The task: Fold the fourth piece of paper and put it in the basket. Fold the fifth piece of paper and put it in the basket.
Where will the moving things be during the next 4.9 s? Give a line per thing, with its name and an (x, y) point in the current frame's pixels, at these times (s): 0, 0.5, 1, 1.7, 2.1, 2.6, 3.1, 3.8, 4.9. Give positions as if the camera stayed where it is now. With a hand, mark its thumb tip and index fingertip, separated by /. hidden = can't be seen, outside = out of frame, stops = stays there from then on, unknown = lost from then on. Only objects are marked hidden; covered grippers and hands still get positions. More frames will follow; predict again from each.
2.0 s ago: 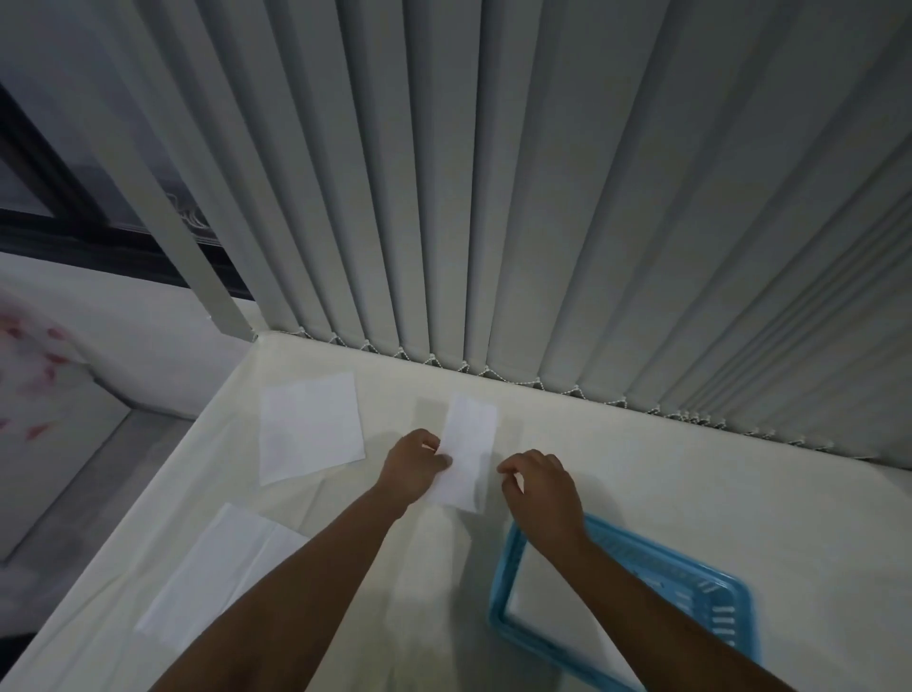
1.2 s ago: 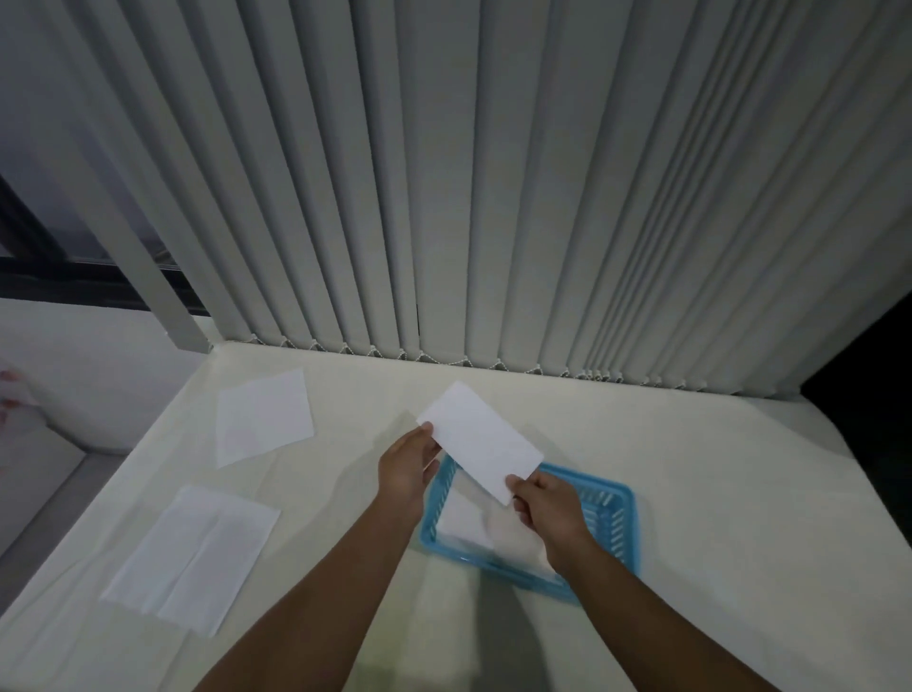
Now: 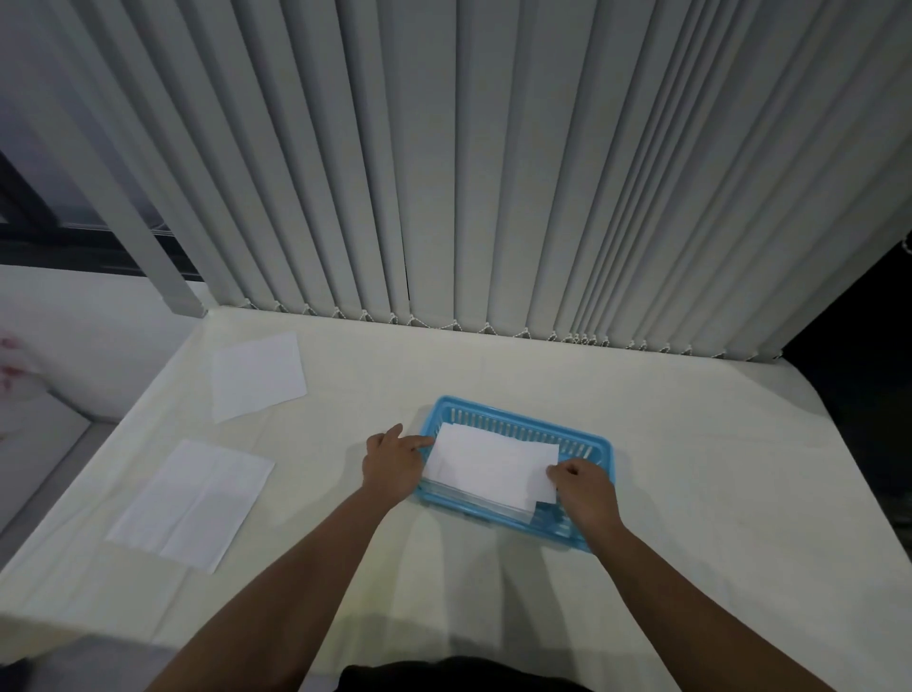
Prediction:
white paper sheet: (492, 465) (486, 459) (485, 463) (489, 461) (491, 462) (471, 453) (471, 453) (303, 410) (273, 418)
blue plastic basket: (513, 472) (513, 472) (513, 472) (513, 472) (513, 472) (513, 472) (481, 457) (368, 437) (344, 437)
left hand: (400, 446)/(425, 432) (394, 455)/(420, 433) (394, 452)/(422, 431) (415, 463)/(428, 433) (476, 470)/(460, 428) (453, 439)/(420, 409) (400, 408)/(411, 420) (309, 369)/(331, 387) (161, 477)/(147, 461)
right hand: (555, 471)/(550, 483) (542, 466)/(539, 475) (534, 472)/(532, 477) (526, 486)/(546, 461) (501, 494)/(518, 450) (561, 472)/(594, 449) (540, 454)/(567, 455) (412, 446)/(459, 455) (208, 456)/(213, 443)

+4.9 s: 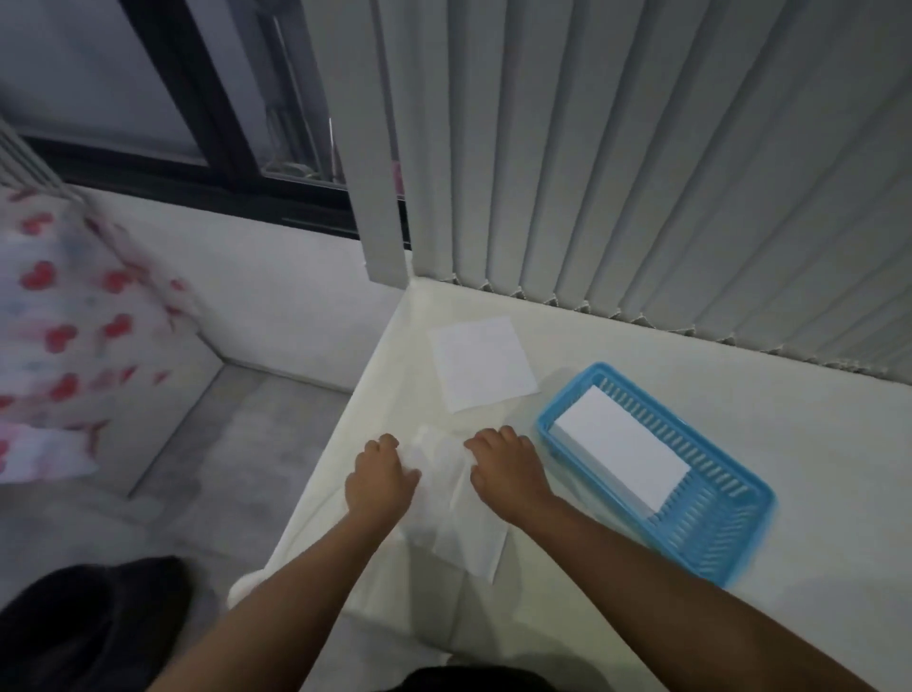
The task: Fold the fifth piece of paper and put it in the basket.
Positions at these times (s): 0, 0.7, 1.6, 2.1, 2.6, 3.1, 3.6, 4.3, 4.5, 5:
white paper sheet: (447, 499) (446, 493) (453, 496) (457, 504) (468, 381) (537, 403) (623, 423) (618, 451) stops
left hand: (417, 470)/(395, 448) (396, 458)/(404, 453) (454, 520)/(439, 498) (435, 481)/(425, 476) (454, 406)/(450, 397) (498, 374)/(498, 373) (556, 396)/(558, 408) (538, 405)/(557, 409) (538, 410)/(560, 406) (538, 409)/(560, 401)
right hand: (475, 457)/(467, 440) (451, 437)/(432, 397) (486, 484)/(483, 483) (492, 496)/(474, 455) (496, 430)/(493, 457) (556, 426)/(564, 446) (667, 459)/(668, 468) (679, 488)/(675, 493) (675, 487)/(673, 492) (675, 481)/(672, 486)

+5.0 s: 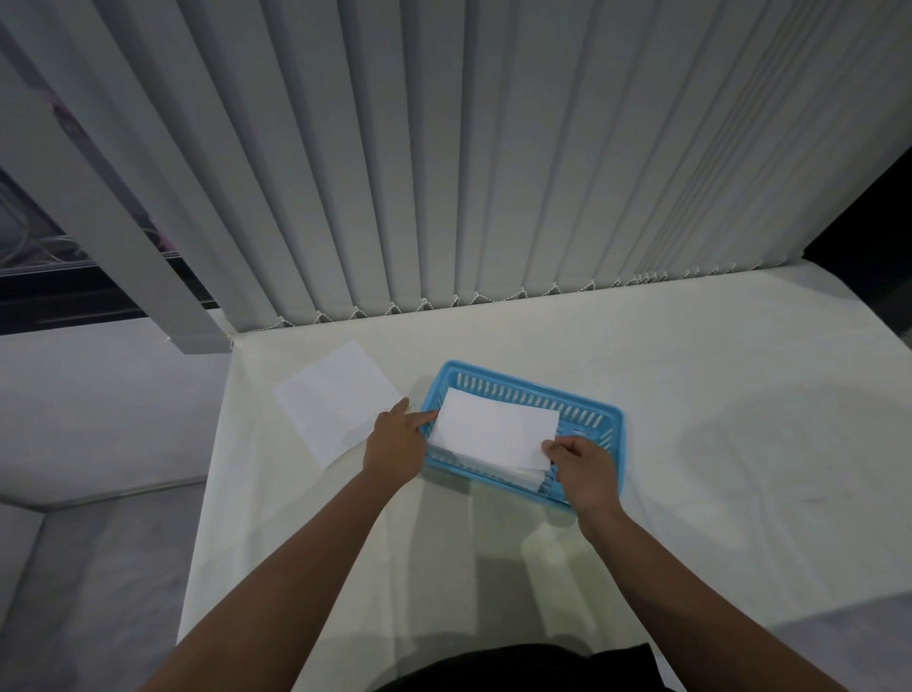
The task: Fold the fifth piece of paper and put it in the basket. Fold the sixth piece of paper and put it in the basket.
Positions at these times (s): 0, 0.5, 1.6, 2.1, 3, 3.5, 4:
left hand: (411, 425)/(431, 406) (412, 425)/(430, 404) (419, 419)/(435, 405) (464, 434)/(452, 394) (310, 401)/(290, 381) (295, 388)/(284, 369) (307, 400)/(310, 395)
right hand: (547, 441)/(545, 448) (546, 442)/(542, 446) (548, 450)/(549, 450) (501, 456)/(521, 417) (392, 374)/(386, 354) (359, 360)/(353, 347) (359, 350)/(352, 357)

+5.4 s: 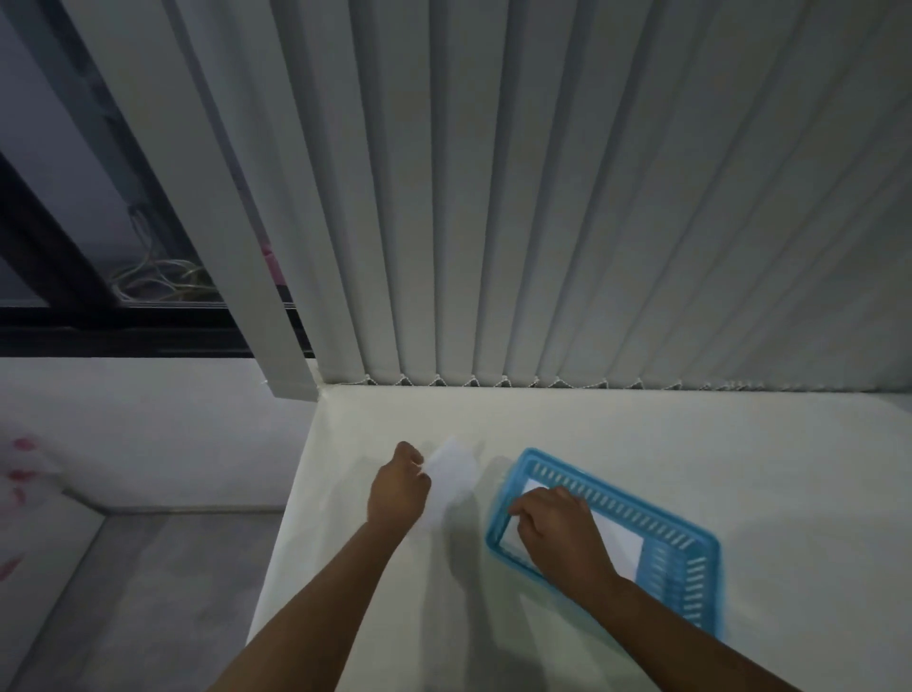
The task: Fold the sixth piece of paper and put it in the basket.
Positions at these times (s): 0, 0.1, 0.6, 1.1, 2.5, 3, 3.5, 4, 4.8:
white paper sheet: (446, 481) (445, 486) (528, 491) (593, 518) (575, 536) (575, 539) (577, 542) (582, 545) (614, 528)
blue plastic basket: (606, 545) (606, 545) (606, 545) (606, 545) (606, 545) (606, 545) (606, 545) (606, 545) (635, 532)
left hand: (421, 474)/(418, 464) (436, 468)/(427, 452) (502, 483)/(501, 487) (510, 492)/(520, 520) (485, 511)/(508, 487) (487, 515)/(509, 488) (562, 539)/(550, 489) (551, 536)/(528, 476) (564, 476)/(548, 470)
right hand: (527, 517)/(509, 515) (519, 526)/(503, 523) (546, 504)/(546, 511) (637, 541)/(642, 556) (624, 551)/(629, 560) (625, 552)/(631, 565) (587, 571)/(606, 523) (623, 570)/(651, 524) (721, 551)/(733, 547)

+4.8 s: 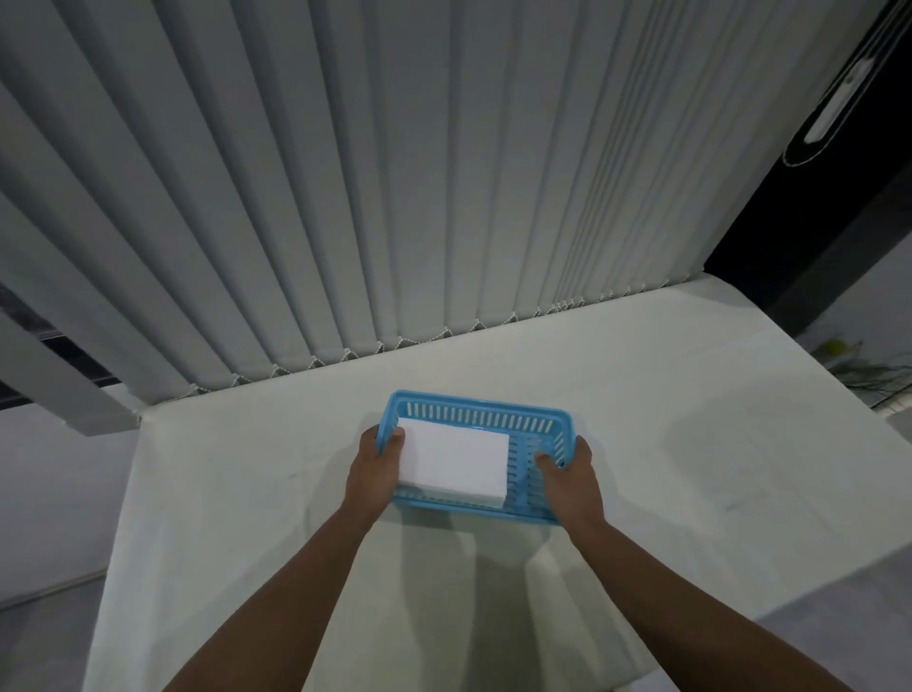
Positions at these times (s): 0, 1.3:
white paper sheet: (453, 461) (650, 322)
blue plastic basket: (476, 458) (669, 314)
left hand: (396, 428)/(389, 427) (617, 305)/(608, 318)
right hand: (542, 452)/(554, 445) (702, 287)/(699, 298)

